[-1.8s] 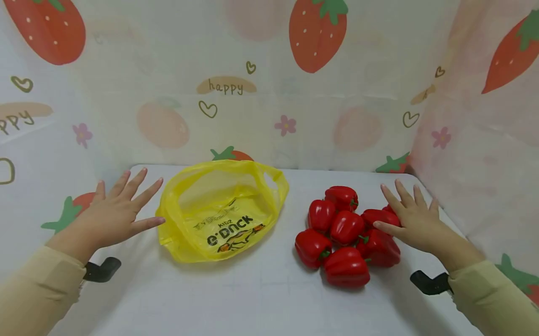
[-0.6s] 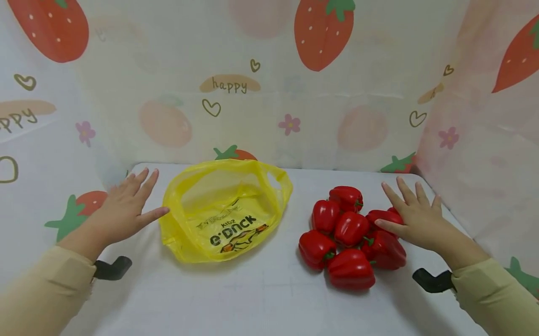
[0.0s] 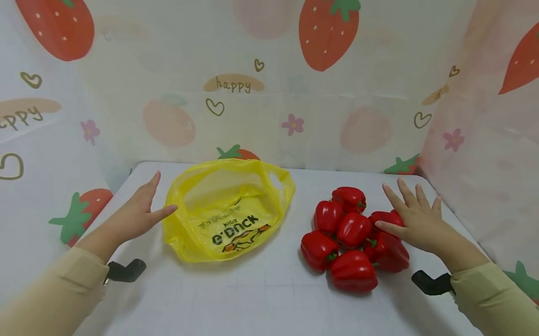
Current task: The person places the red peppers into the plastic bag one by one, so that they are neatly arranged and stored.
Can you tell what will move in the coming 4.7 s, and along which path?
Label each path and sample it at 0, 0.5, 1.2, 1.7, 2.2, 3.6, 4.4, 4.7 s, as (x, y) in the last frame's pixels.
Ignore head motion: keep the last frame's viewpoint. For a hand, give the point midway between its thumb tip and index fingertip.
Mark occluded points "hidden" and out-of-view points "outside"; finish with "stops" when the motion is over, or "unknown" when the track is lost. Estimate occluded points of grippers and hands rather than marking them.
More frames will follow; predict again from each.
left hand: (172, 189) (172, 188) (174, 194) (176, 202) stops

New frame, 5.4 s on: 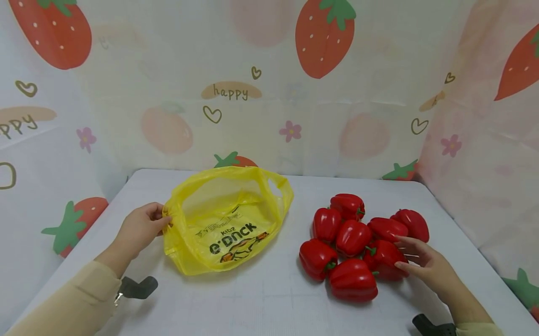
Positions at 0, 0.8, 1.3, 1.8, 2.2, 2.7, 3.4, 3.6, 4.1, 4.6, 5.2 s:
red bell pepper: (388, 260) (388, 261) (387, 263) (383, 264) (382, 265) (382, 265) (382, 265) (382, 264) (383, 263) (388, 255) (385, 239)
right hand: (382, 242) (380, 249) (378, 253) (376, 255) (377, 258) (375, 258) (374, 258) (374, 257) (376, 256) (382, 250) (379, 235)

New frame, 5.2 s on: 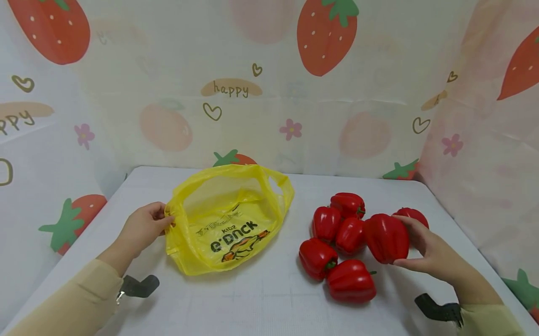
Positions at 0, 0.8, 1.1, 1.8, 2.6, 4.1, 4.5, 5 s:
red bell pepper: (387, 238) (352, 218) (335, 212) (294, 200) (254, 196) (209, 206) (201, 209) (198, 211)
right hand: (380, 235) (349, 214) (333, 207) (293, 197) (256, 194) (212, 202) (204, 205) (199, 207)

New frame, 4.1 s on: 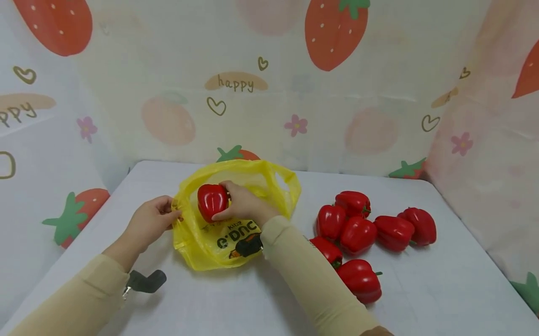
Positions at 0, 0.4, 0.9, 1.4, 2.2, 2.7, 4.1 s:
red bell pepper: (213, 203) (205, 206) (202, 208) stops
right hand: (216, 198) (208, 202) (203, 203) (203, 208) (208, 204) (213, 200) (270, 198)

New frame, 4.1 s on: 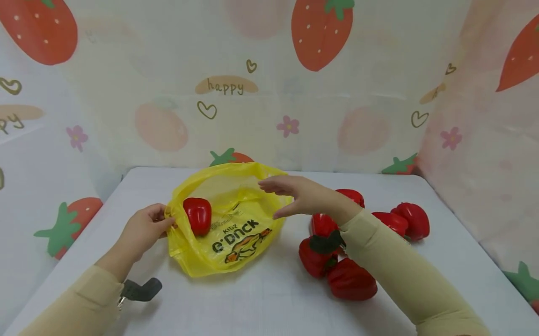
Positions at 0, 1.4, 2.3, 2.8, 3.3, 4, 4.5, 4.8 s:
red bell pepper: (351, 280) (351, 280) (353, 278) (359, 276) (361, 271) (361, 275) (358, 278) (357, 279)
right hand: (263, 199) (338, 244) (347, 260) (355, 260) (356, 257) (360, 259) (355, 262) (354, 261)

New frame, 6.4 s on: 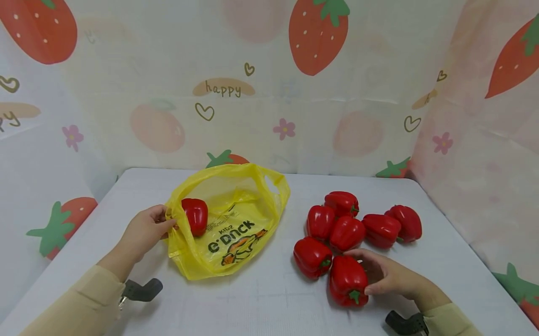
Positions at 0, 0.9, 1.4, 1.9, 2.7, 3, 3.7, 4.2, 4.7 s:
red bell pepper: (349, 281) (351, 282) (348, 284) (348, 284) (349, 286) (352, 287) (357, 274) (334, 244) (294, 213)
right hand: (344, 263) (346, 262) (348, 262) (342, 264) (340, 262) (343, 265) (350, 257) (330, 231) (292, 203)

